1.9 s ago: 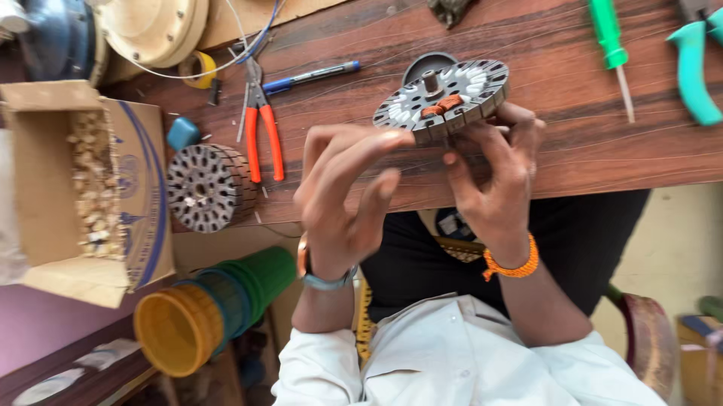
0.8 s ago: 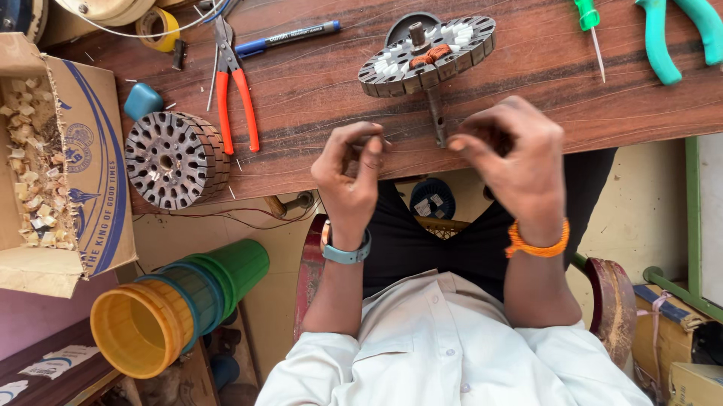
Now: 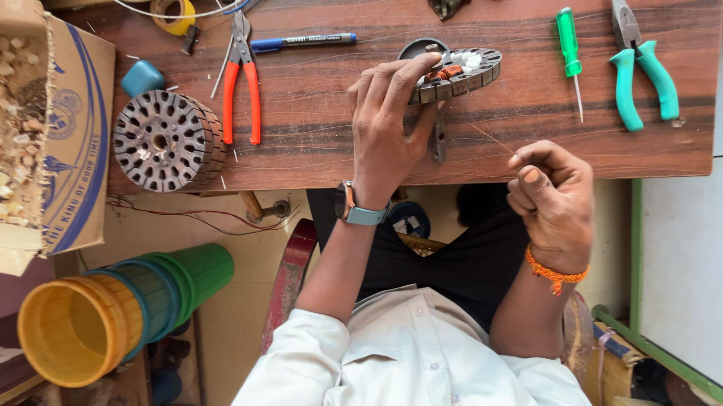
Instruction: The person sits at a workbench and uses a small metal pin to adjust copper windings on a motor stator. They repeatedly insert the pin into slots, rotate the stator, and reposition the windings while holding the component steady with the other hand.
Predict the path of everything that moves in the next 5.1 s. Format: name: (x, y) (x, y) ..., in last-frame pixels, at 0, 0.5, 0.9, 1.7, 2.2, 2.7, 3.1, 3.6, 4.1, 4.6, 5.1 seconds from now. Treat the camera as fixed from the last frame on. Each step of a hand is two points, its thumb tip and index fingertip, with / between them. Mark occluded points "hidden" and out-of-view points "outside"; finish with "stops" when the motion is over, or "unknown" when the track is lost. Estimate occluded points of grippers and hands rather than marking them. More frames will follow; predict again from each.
slotted motor stator with shaft and copper windings: (443, 77) (447, 81) (454, 77) (461, 74) (457, 77) (454, 76) (456, 80) (452, 81) (454, 79) (457, 77) (462, 74)
thin copper wire strand: (494, 140) hidden hidden hidden (475, 88) (456, 131) hidden hidden hidden hidden hidden
left hand: (444, 100)/(433, 53) (443, 97)/(437, 61) (448, 100)/(442, 64) (466, 38)/outside (448, 69)/outside (440, 65)/(447, 7) (452, 106)/(449, 64) (443, 108)/(439, 71) (450, 108)/(444, 71) (451, 99)/(446, 67) (459, 98)/(450, 64)
right hand: (529, 164)/(516, 163) (489, 61)/(468, 48) (505, 46)/(485, 35) outside (489, 103)/(489, 97) (458, 158)/(455, 152) (536, 167)/(534, 158) (464, 124)/(483, 100) (440, 131)/(465, 103) (498, 129)/(492, 131) (509, 67)/(515, 68)

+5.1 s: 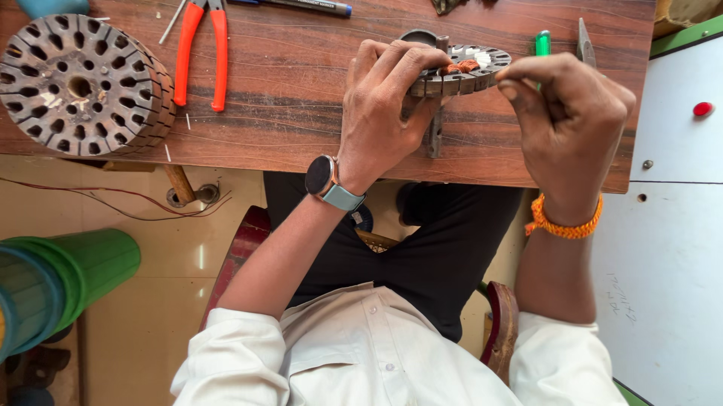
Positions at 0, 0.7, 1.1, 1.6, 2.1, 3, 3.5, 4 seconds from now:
thin copper wire strand: hidden hidden hidden (489, 47) (455, 84) hidden hidden hidden
left hand: (442, 96)/(444, 59) (451, 56)/outside (458, 44)/outside (452, 59)/(469, 25) (443, 60)/(454, 48) (451, 95)/(455, 53) (449, 101)/(457, 55) (470, 55)/outside
right hand: (503, 72)/(509, 75) (464, 37)/(476, 22) (460, 29)/(479, 10) (492, 62)/(500, 45) (470, 98)/(475, 93) (513, 116)/(520, 112) (496, 39)/(502, 34) (461, 17)/(475, 8)

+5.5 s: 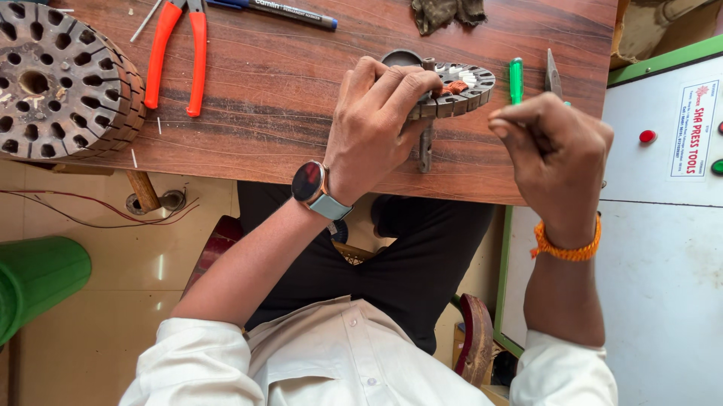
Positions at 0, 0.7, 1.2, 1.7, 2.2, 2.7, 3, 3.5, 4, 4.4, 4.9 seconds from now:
thin copper wire strand: hidden hidden hidden (451, 108) (433, 132) hidden hidden hidden hidden (446, 87) (432, 98)
left hand: (423, 119)/(437, 78) (428, 114)/(442, 85) (443, 81)/outside (433, 86)/outside (444, 112)/(448, 48) (421, 111)/(434, 69) (413, 116)/(423, 79) (419, 116)/(431, 77) (450, 78)/outside (433, 71)/outside (439, 80)/outside
right hand: (499, 116)/(506, 124) (453, 58)/(467, 49) (439, 48)/(463, 40) (461, 118)/(473, 110) (434, 152)/(440, 146) (476, 140)/(485, 137) (469, 112)/(476, 110) (471, 73)/(480, 73) (438, 48)/(457, 37) (451, 88)/(466, 78) (441, 114)/(447, 103)

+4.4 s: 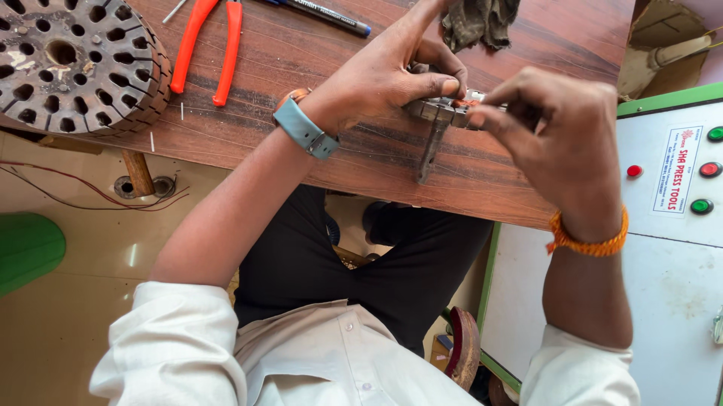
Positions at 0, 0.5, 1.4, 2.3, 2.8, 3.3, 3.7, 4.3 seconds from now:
thin copper wire strand: (470, 104) (454, 113) hidden hidden hidden (470, 106) (461, 119) hidden
left hand: (454, 87)/outside (462, 97)/outside (445, 125)/(460, 88) (443, 127)/(458, 90) (477, 84)/outside (462, 90)/outside (463, 94)/(478, 20) (460, 127)/(475, 84)
right hand: (474, 106)/(490, 98) (461, 129)/(469, 119) (488, 159)/(494, 156) (485, 66)/(493, 65) (474, 55)/(494, 50) (475, 110)/(482, 102) (461, 135)/(468, 133) (491, 157)/(495, 155)

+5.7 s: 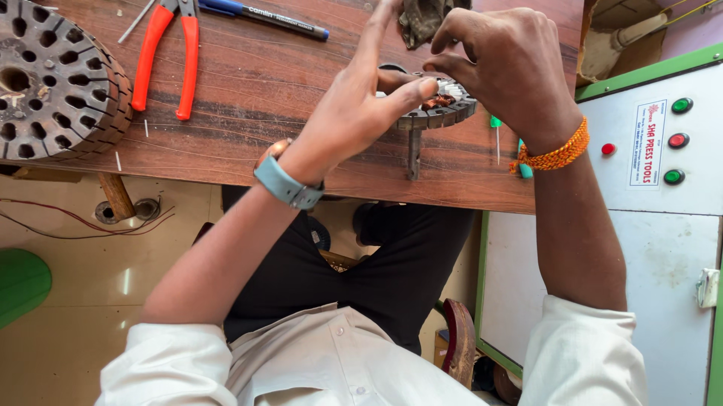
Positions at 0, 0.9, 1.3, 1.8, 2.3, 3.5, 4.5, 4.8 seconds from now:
left hand: (431, 88)/outside (417, 100)/(432, 42) (425, 138)/(432, 80) (395, 128)/(415, 95) (403, 131)/(417, 95) (419, 97)/(426, 14) (412, 120)/(424, 86) (421, 145)/(417, 97)
right hand: (432, 61)/(448, 48) (425, 142)/(433, 140) (432, 173)/(423, 165) (458, 130)/(464, 129) (458, 106)/(468, 106) (434, 112)/(449, 104) (478, 153)/(483, 155) (477, 139)/(483, 139)

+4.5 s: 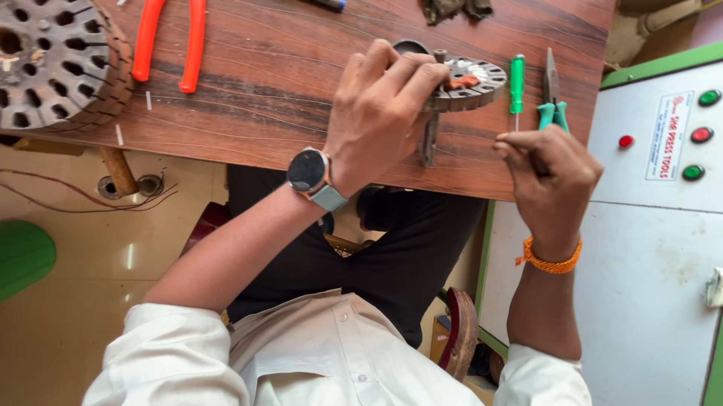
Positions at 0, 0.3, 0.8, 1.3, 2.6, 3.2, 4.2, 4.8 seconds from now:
thin copper wire strand: hidden hidden hidden hidden (454, 102) (452, 104) (441, 118) hidden
left hand: (429, 100)/(445, 63) (437, 127)/(437, 75) (433, 109)/(437, 72) (439, 112)/(442, 67) (437, 74)/outside (441, 69)/(468, 13) (446, 73)/(457, 44) (437, 104)/(457, 64)
right hand: (496, 137)/(502, 139) (496, 122)/(503, 123) (503, 97)/(520, 101) (483, 48)/(507, 51) (459, 134)/(468, 127) (456, 132)/(459, 127) (444, 147)/(440, 142) (501, 126)/(503, 122)

